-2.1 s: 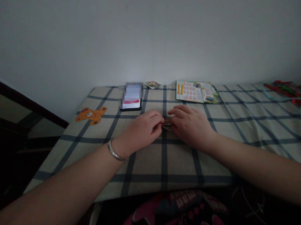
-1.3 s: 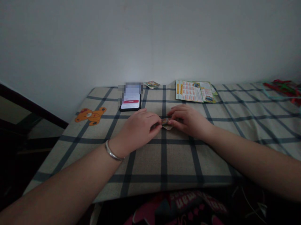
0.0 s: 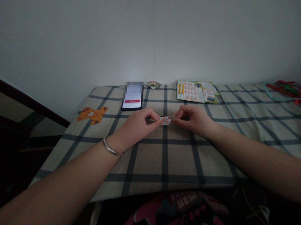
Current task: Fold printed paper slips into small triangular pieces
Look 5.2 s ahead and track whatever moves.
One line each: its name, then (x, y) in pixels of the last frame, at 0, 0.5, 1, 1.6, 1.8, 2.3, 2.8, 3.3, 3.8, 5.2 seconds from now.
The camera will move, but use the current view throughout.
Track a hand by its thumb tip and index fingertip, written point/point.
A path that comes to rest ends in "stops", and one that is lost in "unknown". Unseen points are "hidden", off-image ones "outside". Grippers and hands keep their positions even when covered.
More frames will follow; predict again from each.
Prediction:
left hand: (162, 121)/(156, 122) (164, 126)/(164, 116) (163, 125)/(163, 123) (162, 126)/(163, 125) (163, 127)/(161, 124) (164, 127)/(160, 127) (162, 125)/(159, 127) (153, 118)/(149, 120) (159, 123)/(155, 125) (154, 117)/(157, 114)
right hand: (172, 121)/(178, 122) (171, 124)/(174, 125) (170, 124)/(173, 124) (167, 126)/(169, 125) (169, 125)/(171, 125) (167, 126)/(169, 127) (168, 126)/(172, 128) (173, 120)/(181, 125) (170, 125)/(172, 124) (175, 120)/(173, 114)

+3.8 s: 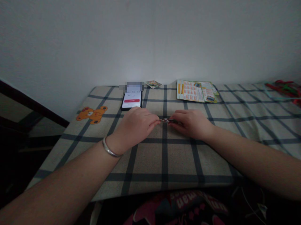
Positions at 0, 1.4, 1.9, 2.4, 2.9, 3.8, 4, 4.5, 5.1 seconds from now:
folded printed paper piece: (165, 121) (165, 116) (163, 114) (172, 97) (159, 85) stops
printed paper slip with QR code: (191, 91) (191, 91) (191, 91) (191, 91) (191, 91) (191, 91) (191, 91) (191, 91) (191, 84)
left hand: (159, 122)/(155, 124) (154, 117)/(157, 114) (150, 115)/(155, 103) (153, 121)/(157, 122) (154, 120)/(157, 121) (155, 119)/(156, 120) (155, 118)/(157, 120) stops
right hand: (170, 124)/(172, 123) (174, 120)/(173, 113) (174, 119)/(173, 117) (179, 101)/(179, 101) (166, 90)/(168, 92) (174, 87)/(172, 82) (179, 94)/(180, 88) (181, 95)/(184, 93) (187, 93)/(187, 95)

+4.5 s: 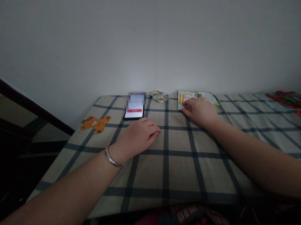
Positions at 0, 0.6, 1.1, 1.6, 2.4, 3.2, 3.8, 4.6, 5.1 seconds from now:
printed paper slip with QR code: (190, 99) (191, 100) (184, 111) (174, 121) (170, 125) (176, 133) (176, 135) (173, 133) (173, 132)
left hand: (158, 133)/(160, 134) (158, 133)/(161, 133) (157, 133)/(160, 132) (160, 136)/(163, 129) (164, 141)/(162, 140) (159, 139)/(166, 132) (157, 136)/(163, 135) (156, 134)/(162, 131) (156, 135)/(163, 132)
right hand: (182, 109)/(185, 106) (188, 106)/(187, 108) (179, 122)/(180, 123) (172, 139)/(172, 138) (176, 142)/(175, 141) (187, 150)/(186, 152) (176, 129)/(175, 132) (170, 125)/(170, 127) (170, 126)/(169, 126)

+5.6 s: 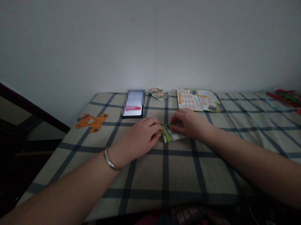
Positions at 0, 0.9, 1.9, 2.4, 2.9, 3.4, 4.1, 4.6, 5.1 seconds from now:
printed paper slip with QR code: (174, 133) (172, 134) (177, 141) (175, 136) (169, 129) (170, 129) (166, 127) (167, 127) (164, 124)
left hand: (160, 134)/(163, 131) (158, 135)/(159, 127) (160, 135)/(164, 130) (163, 129)/(163, 132) (156, 122)/(159, 117) (156, 123)/(161, 117) (152, 121)/(158, 116) (156, 122)/(160, 115) (151, 118)/(155, 112)
right hand: (172, 128)/(172, 125) (170, 129)/(172, 125) (167, 129)/(174, 130) (169, 123)/(174, 123) (171, 124)/(171, 118) (171, 122)/(173, 119) (172, 119)/(172, 115) (171, 120)/(178, 117) (172, 121)/(179, 114)

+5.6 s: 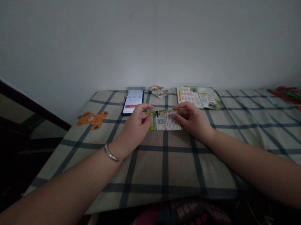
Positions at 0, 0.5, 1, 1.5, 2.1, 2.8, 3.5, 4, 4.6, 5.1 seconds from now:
printed paper slip with QR code: (165, 121) (164, 121) (166, 123) (167, 124) (165, 127) stops
right hand: (172, 116)/(173, 111) (172, 116)/(175, 111) (172, 116)/(176, 111) (173, 114)/(178, 111) (172, 120)/(172, 120) (172, 121)/(172, 120) (172, 121)/(172, 121) (169, 124)/(171, 121) (169, 124)/(171, 121) (169, 124)/(170, 124)

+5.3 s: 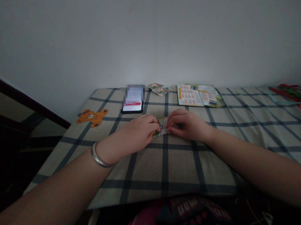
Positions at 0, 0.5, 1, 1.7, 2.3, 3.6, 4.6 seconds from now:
left hand: (151, 132)/(161, 132) (148, 135)/(160, 138) (147, 136)/(159, 139) (149, 136)/(157, 140) (147, 135)/(154, 141) (144, 133)/(147, 141) (154, 129)/(159, 128)
right hand: (168, 129)/(167, 130) (169, 136)/(164, 137) (168, 137)/(161, 136) (180, 137)/(174, 139) (187, 135)/(182, 138) (180, 136)/(175, 132) (179, 131)/(171, 129)

